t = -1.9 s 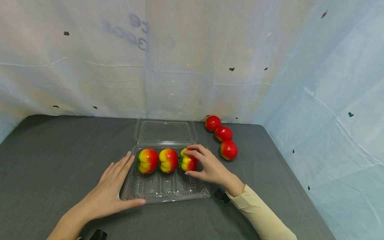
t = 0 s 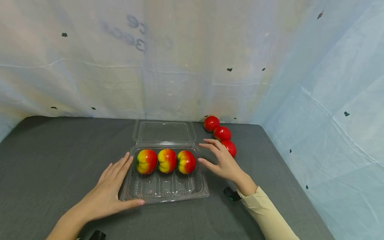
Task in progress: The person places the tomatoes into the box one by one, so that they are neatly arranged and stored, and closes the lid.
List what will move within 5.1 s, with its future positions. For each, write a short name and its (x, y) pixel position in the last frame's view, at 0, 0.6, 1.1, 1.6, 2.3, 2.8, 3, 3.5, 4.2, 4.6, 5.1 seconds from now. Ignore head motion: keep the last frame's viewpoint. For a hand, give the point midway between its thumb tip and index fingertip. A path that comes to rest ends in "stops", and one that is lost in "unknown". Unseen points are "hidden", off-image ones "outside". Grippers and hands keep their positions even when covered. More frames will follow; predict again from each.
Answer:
right hand: (198, 155) (205, 153) (210, 153) (214, 153) (224, 152) (227, 152) (227, 152) (227, 151) (226, 149) (222, 149) (216, 151)

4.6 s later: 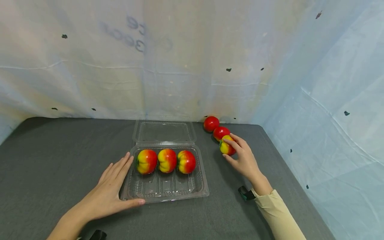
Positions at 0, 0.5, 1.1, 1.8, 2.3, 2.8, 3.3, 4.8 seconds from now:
red and yellow tomato: (228, 145) (222, 148) (212, 150) (198, 155) (187, 158) (173, 165) (163, 170) (148, 183)
right hand: (222, 149) (216, 151) (205, 154) (192, 161) (181, 165) (167, 172) (157, 177) (140, 184)

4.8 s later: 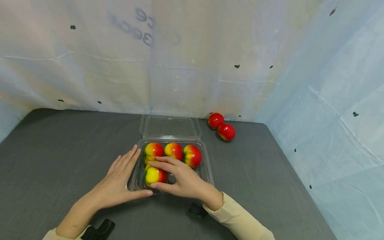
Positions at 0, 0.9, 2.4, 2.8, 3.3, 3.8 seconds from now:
right hand: (148, 176) (146, 174) (175, 166) (183, 164) (195, 157) (205, 148)

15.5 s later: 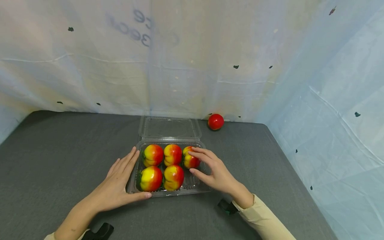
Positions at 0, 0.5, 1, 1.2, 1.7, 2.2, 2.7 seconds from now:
right hand: (187, 164) (194, 158) (201, 152) (202, 151) (204, 145) (206, 142) (205, 140)

